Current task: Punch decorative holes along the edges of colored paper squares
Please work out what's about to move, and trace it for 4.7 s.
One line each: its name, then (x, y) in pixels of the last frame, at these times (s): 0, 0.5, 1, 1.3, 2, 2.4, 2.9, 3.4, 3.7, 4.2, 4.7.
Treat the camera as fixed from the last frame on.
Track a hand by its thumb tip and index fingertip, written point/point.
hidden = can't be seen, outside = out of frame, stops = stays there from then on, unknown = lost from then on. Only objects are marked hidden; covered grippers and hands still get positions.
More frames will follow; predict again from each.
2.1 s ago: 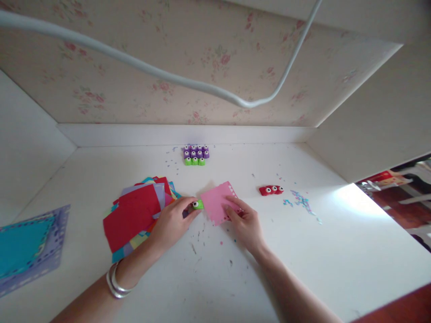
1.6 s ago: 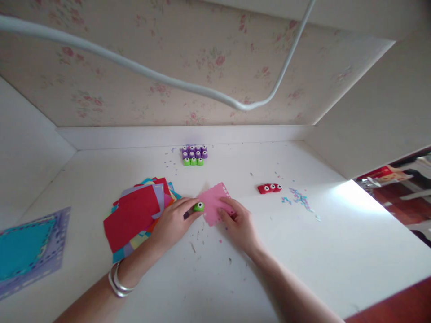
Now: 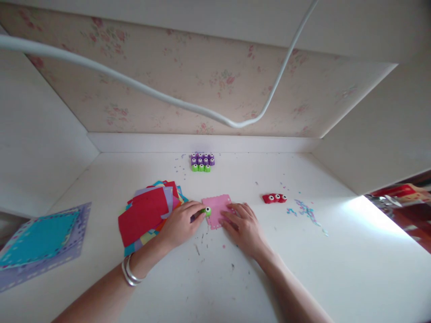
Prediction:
pink paper square: (217, 211) (219, 211) (220, 213) (220, 212) (220, 213) (220, 212) (221, 212) (224, 218) (224, 219) (221, 210) (223, 211)
green craft punch: (207, 212) (206, 212) (208, 213) (207, 213) (207, 213) (201, 214) (226, 191) (261, 187) (266, 192) stops
left hand: (204, 213)/(209, 208) (200, 206)/(206, 203) (207, 204)/(209, 210) (210, 207)/(207, 213) (208, 208)/(205, 212) (202, 208)/(203, 213) (223, 195)/(228, 189) (259, 188)/(265, 188) (262, 192)/(271, 189) (194, 165)/(201, 163) (189, 172)/(198, 168)
right hand: (224, 220)/(221, 213) (225, 221)/(222, 214) (225, 222)/(222, 215) (225, 222)/(222, 215) (224, 222)/(221, 215) (227, 221)/(223, 214) (228, 220)/(224, 213) (227, 219)/(224, 210) (228, 219)/(225, 212) (229, 218)/(225, 209) (234, 214)/(234, 203)

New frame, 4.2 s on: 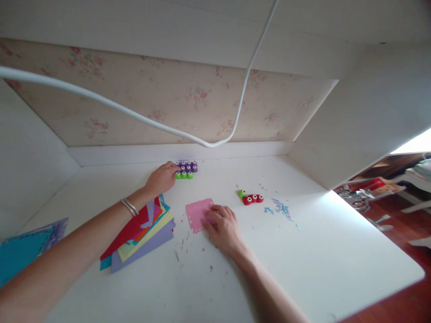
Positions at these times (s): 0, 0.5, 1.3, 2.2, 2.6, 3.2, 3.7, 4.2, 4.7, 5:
pink paper square: (200, 214) (203, 216) (212, 207) (213, 211) (214, 211) (211, 211) (209, 212) (206, 214) stops
green craft punch: (178, 175) (177, 177) (179, 201) (194, 210) (189, 212) (193, 211) stops
left hand: (175, 173)/(182, 171) (171, 180)/(181, 176) (178, 202)/(182, 199) (194, 214)/(196, 206) (187, 214)/(194, 205) (189, 214)/(193, 206) (189, 214)/(196, 207) stops
right hand: (207, 221)/(204, 213) (214, 218)/(213, 207) (217, 209)/(216, 210) (219, 212)/(220, 216) (220, 212)/(221, 216) (215, 211)/(217, 215) (214, 213)/(216, 217) (213, 216)/(213, 219) (208, 220)/(207, 207) (207, 222)/(206, 210)

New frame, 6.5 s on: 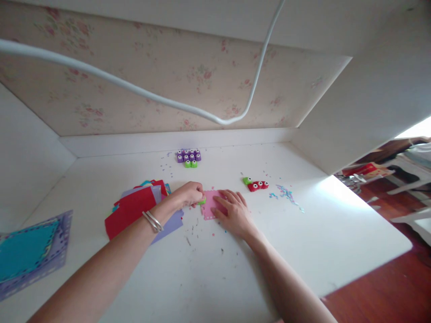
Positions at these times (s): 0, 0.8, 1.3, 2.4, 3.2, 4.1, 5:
green craft punch: (201, 202) (190, 198) (229, 180) (253, 178) stops
green craft punch: (187, 164) (187, 164) (187, 164) (187, 164) (189, 163) (188, 203) (191, 202)
left hand: (203, 201)/(203, 199) (195, 203)/(196, 194) (229, 181)/(236, 179) (253, 178)/(260, 176) (190, 158)/(195, 158) (189, 206)/(192, 200) (189, 206)/(190, 198)
right hand: (215, 209)/(214, 198) (217, 209)/(215, 199) (217, 208)/(214, 197) (217, 208)/(216, 200) (217, 208)/(215, 197) (225, 199)/(223, 191) (221, 193)/(218, 197)

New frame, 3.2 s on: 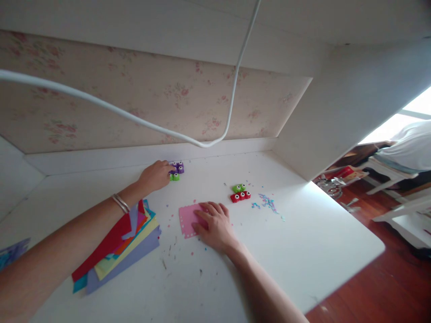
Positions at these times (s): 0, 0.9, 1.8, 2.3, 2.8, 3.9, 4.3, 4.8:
green craft punch: (170, 177) (167, 220) stops
left hand: (170, 173)/(176, 172) (165, 225)/(170, 217) (166, 224)/(168, 216) (166, 226)/(169, 216) (167, 226)/(169, 217) (165, 223)/(173, 219) (166, 223)/(172, 219) (164, 217)/(170, 217)
right hand: (195, 225)/(194, 213) (204, 214)/(204, 205) (198, 209)/(197, 212) (195, 212)/(194, 214) (193, 215)/(192, 216) (189, 230)/(187, 220) stops

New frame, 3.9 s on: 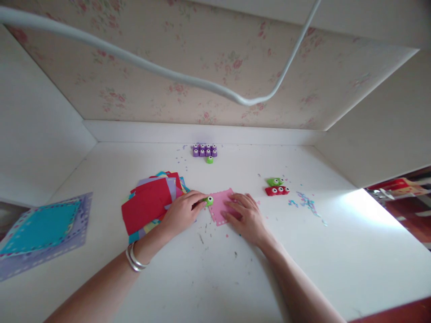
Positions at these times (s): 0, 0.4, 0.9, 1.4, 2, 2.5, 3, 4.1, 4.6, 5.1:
pink paper square: (222, 206) (222, 207) (222, 207) (223, 207) (222, 207) (223, 207) (223, 209) (225, 207) (225, 206) (235, 200)
green craft punch: (209, 201) (209, 201) (209, 201) (209, 201) (208, 203) (200, 198) (251, 183) (267, 182) stops
green craft punch: (209, 160) (209, 160) (209, 160) (209, 160) (209, 160) (209, 160) (209, 160) (217, 160) (207, 165) (203, 190)
left hand: (205, 202)/(211, 199) (206, 202)/(211, 199) (205, 197)/(209, 197) (213, 198)/(212, 200) (211, 201)/(210, 200) (205, 202)/(203, 200) (252, 184)/(257, 183) (227, 158)/(232, 158) (209, 165)/(211, 166) (204, 192)/(211, 188)
right hand: (225, 213)/(224, 204) (225, 214)/(225, 204) (226, 214)/(225, 205) (226, 214)/(225, 205) (225, 214)/(224, 205) (229, 214)/(227, 205) (229, 213)/(228, 203) (228, 213)/(228, 202) (234, 206)/(235, 196) (247, 196)/(243, 191)

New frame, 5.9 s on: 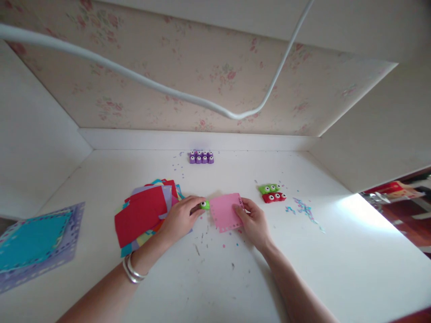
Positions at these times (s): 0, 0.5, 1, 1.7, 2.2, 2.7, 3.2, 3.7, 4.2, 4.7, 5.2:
right hand: (236, 204)/(233, 200) (236, 205)/(233, 201) (235, 206)/(232, 203) (233, 208)/(229, 204) (233, 208)/(230, 202) (232, 212)/(232, 196) (223, 221)/(220, 210) stops

